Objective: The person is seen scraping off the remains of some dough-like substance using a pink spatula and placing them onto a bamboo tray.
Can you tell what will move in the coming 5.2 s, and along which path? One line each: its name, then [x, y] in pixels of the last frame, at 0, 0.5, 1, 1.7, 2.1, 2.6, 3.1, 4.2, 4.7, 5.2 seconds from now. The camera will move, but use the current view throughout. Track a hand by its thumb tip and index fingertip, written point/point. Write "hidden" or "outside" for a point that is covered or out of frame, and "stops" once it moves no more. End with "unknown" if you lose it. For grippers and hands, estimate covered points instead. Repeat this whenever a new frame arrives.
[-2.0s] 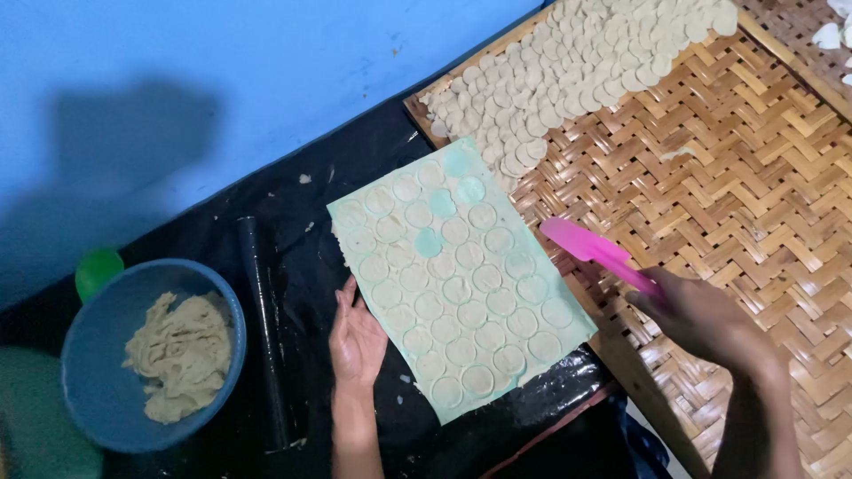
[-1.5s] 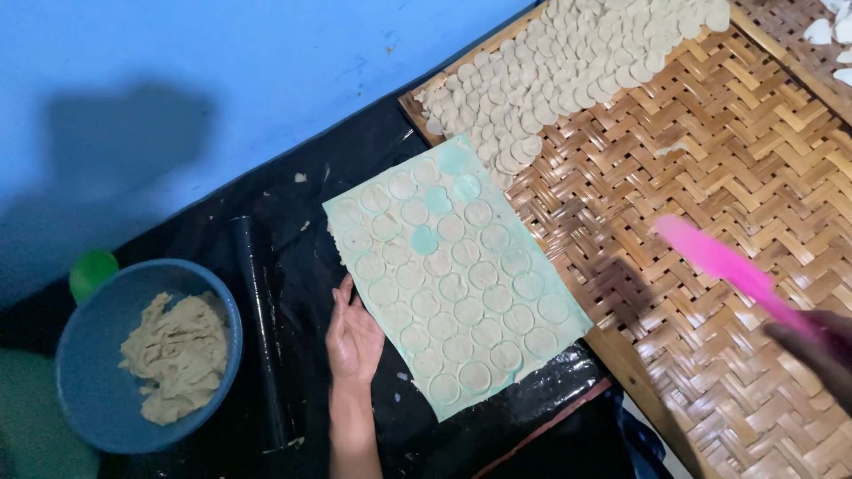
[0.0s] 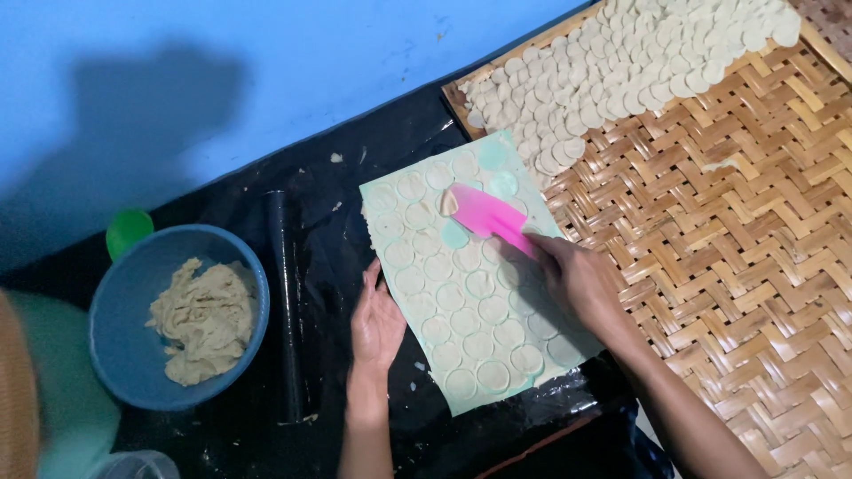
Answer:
pink spatula: [498, 218] [594, 172] [632, 163] [648, 142] [533, 193] [528, 224] [543, 243] [601, 222] [552, 202] [545, 208]
round dough disc: [449, 204] [558, 138] [592, 136] [585, 138] hidden hidden hidden hidden hidden hidden
left hand: [363, 278]/[386, 253] [361, 276]/[388, 252] [363, 276]/[390, 253] [360, 274]/[387, 251] [363, 274]/[389, 250] [398, 273]/[358, 251] [519, 179]/[517, 186] [448, 203]/[448, 201] [374, 273]/[374, 284] [358, 273]/[373, 270]
right hand: [543, 260]/[531, 235] [614, 233]/[614, 212] [657, 208]/[656, 189] [670, 214]/[676, 183] [575, 254]/[563, 217] [566, 287]/[570, 251] [580, 316]/[586, 275] [627, 294]/[634, 269] [563, 253]/[587, 240] [561, 259]/[580, 254]

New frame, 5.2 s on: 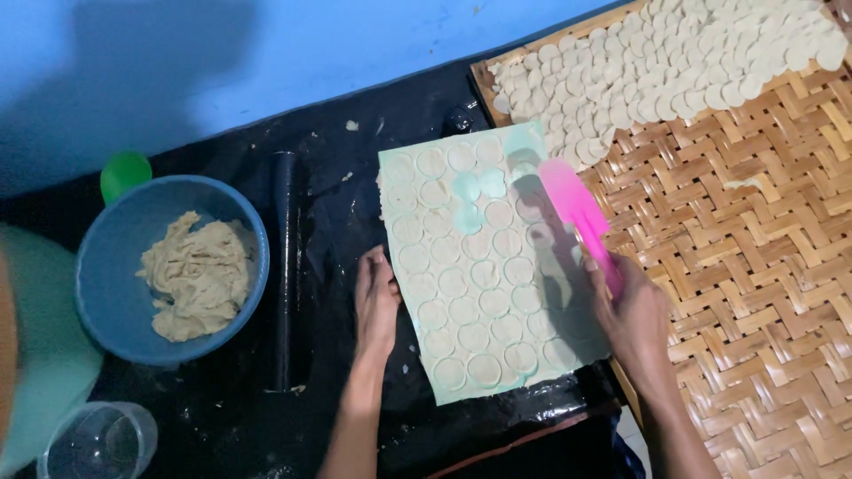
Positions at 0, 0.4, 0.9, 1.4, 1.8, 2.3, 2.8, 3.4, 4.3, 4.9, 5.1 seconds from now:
pink spatula: [579, 209] [553, 171] [548, 173] [540, 173] [543, 174] [665, 159] [670, 164] [637, 172] [560, 189] [550, 189] [547, 190]
green sheet with circle-cut dough: [493, 262] [494, 262] [495, 262] [501, 264] [504, 260] [510, 259] [524, 266] [524, 266] [527, 277] stops
round dough disc: [489, 150] [489, 150] [489, 150] [500, 150] [503, 142] [634, 121] [634, 132] hidden hidden hidden hidden
round dough disc: [461, 157] [461, 157] [461, 157] [461, 157] [461, 157] [461, 157] [461, 157] [461, 157] [461, 157] [461, 157] [521, 164]
left hand: [378, 252]/[392, 251] [387, 262]/[400, 241] [389, 262]/[399, 243] [396, 263]/[404, 244] [397, 261]/[406, 245] [402, 261]/[410, 244] [415, 263]/[424, 245] [415, 263]/[424, 247] [420, 266]/[431, 250] stops
right hand: [589, 264]/[608, 260] [584, 229]/[584, 200] [581, 233]/[580, 201] [568, 223]/[572, 207] [576, 232]/[571, 221] [675, 217]/[681, 204] [680, 220]/[685, 208] [665, 239]/[673, 214] [591, 245]/[591, 216] [583, 240]/[583, 215] [581, 239]/[579, 218]

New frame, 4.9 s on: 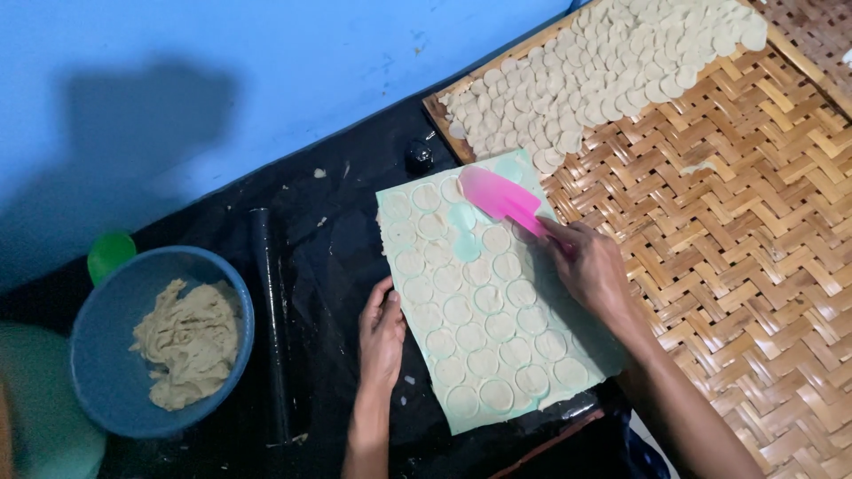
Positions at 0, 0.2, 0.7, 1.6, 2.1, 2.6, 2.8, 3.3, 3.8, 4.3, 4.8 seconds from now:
pink spatula: [506, 200] [504, 201] [516, 197] [630, 156] [577, 195] [592, 247] [582, 251] [570, 245] [647, 161] [645, 151] [585, 173]
round dough disc: [454, 189] [457, 187] [469, 174] [595, 132] hidden hidden hidden hidden hidden hidden hidden
round dough disc: [541, 219] [541, 219] [541, 219] [541, 219] [541, 219] [541, 219] [541, 219] [545, 222] [630, 130] [623, 124] hidden
right hand: [545, 243]/[541, 220] [543, 243]/[539, 222] [562, 254]/[551, 235] [646, 206]/[653, 191] [609, 250]/[611, 224] [626, 298]/[630, 274] [620, 303]/[618, 278] [607, 299]/[604, 278] [658, 216]/[666, 202] [663, 206]/[666, 181] [620, 232]/[622, 210]

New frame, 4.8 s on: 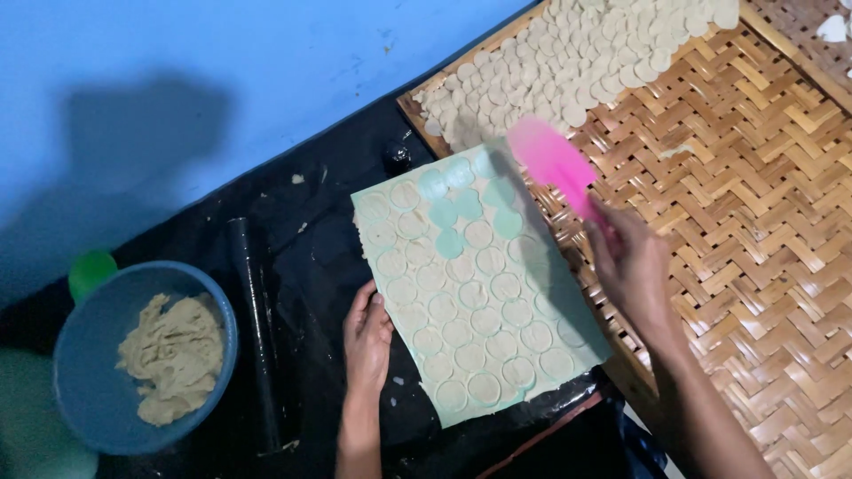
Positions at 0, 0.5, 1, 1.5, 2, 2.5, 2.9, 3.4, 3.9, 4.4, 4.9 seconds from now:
pink spatula: [562, 162] [469, 206] [470, 205] [457, 205] [507, 191] [637, 133] [644, 135] [690, 138] [574, 231] [541, 270] [559, 258]
round dough disc: [405, 196] [405, 196] [405, 196] [411, 195] [456, 171] [606, 104] [601, 113] stops
left hand: [378, 296]/[386, 278] [380, 296]/[388, 278] [381, 298]/[389, 279] [383, 295]/[392, 279] [382, 297]/[391, 281] [385, 295]/[393, 279] [385, 297]/[395, 281] [389, 303]/[381, 282] [424, 280]/[423, 258] [528, 202]/[555, 221] [482, 242]/[483, 246]
right hand: [599, 220]/[600, 198] [513, 253]/[506, 226] [515, 253]/[512, 227] [501, 244]/[495, 220] [545, 243]/[541, 231] [655, 183]/[662, 173] [660, 182]/[670, 165] [696, 204]/[714, 183] [613, 292]/[618, 265] [599, 321]/[593, 292] [625, 319]/[614, 290]

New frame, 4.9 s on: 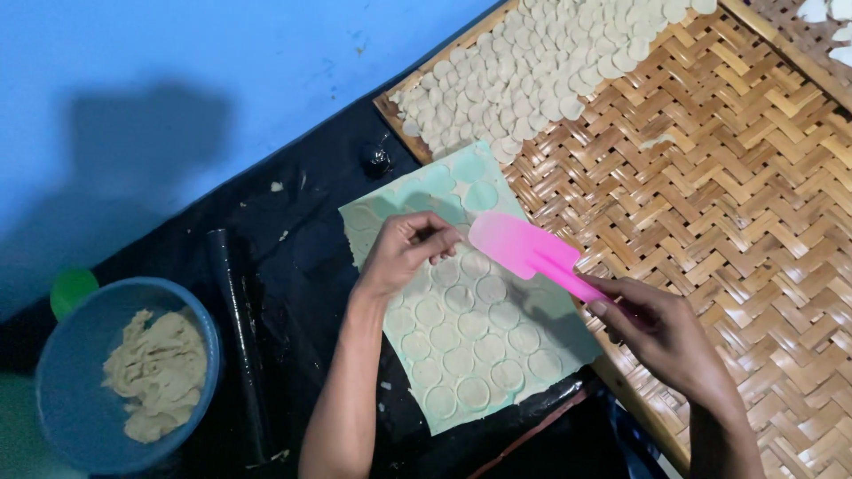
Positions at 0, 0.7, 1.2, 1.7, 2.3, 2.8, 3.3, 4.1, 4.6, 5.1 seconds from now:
pink spatula: [532, 251] [520, 249] [500, 254] [496, 267] [501, 254] [558, 213] [523, 159] [492, 188] [417, 206] [397, 208]
green sheet with circle-cut dough: [467, 285] [467, 285] [467, 285] [467, 285] [467, 285] [467, 285] [467, 285] [457, 270] [438, 276] [439, 280]
left hand: [454, 239]/[456, 242] [223, 196]/[230, 198] [360, 222]/[366, 202] [426, 254]/[435, 255] [298, 229]/[300, 230] [239, 270]/[227, 262] [313, 288]/[311, 293] [359, 284]/[359, 289] [326, 294]/[349, 265] [333, 296]/[352, 264]
right hand: [598, 310]/[587, 281] [579, 303]/[570, 279] [560, 305]/[551, 282] [555, 312]/[546, 293] [557, 307]/[548, 286] [597, 272]/[600, 250] [536, 214]/[552, 208] [515, 241]/[528, 233] [463, 255]/[462, 219] [440, 254]/[434, 218]

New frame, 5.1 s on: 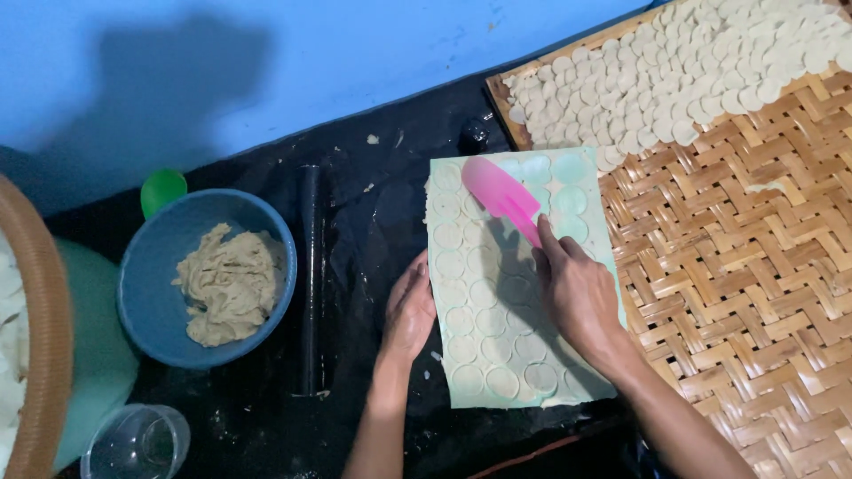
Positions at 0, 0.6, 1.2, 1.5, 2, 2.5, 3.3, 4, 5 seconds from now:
pink spatula: [506, 197] [500, 197] [526, 193] [701, 179] [752, 165] [779, 166] [633, 237] [645, 223] [709, 272]
green sheet with circle-cut dough: [524, 277] [533, 281] [536, 272] [563, 281] [605, 294] [606, 291] [606, 280] stops
round dough disc: [447, 177] [453, 180] [482, 159] [680, 133] [734, 127] [760, 124] hidden hidden hidden
left hand: [423, 265]/[443, 241] [430, 268]/[446, 245] [434, 268]/[444, 243] [456, 261]/[469, 240] [499, 253]/[512, 235] [501, 251]/[512, 232] [505, 241]/[522, 219] stops
right hand: [538, 251]/[540, 216] [534, 250]/[533, 216] [565, 256]/[557, 234] [705, 251]/[706, 232] [758, 220]/[763, 207] [778, 222]/[798, 202] [661, 301]/[666, 267] [676, 288]/[681, 257] [740, 330]/[756, 317]

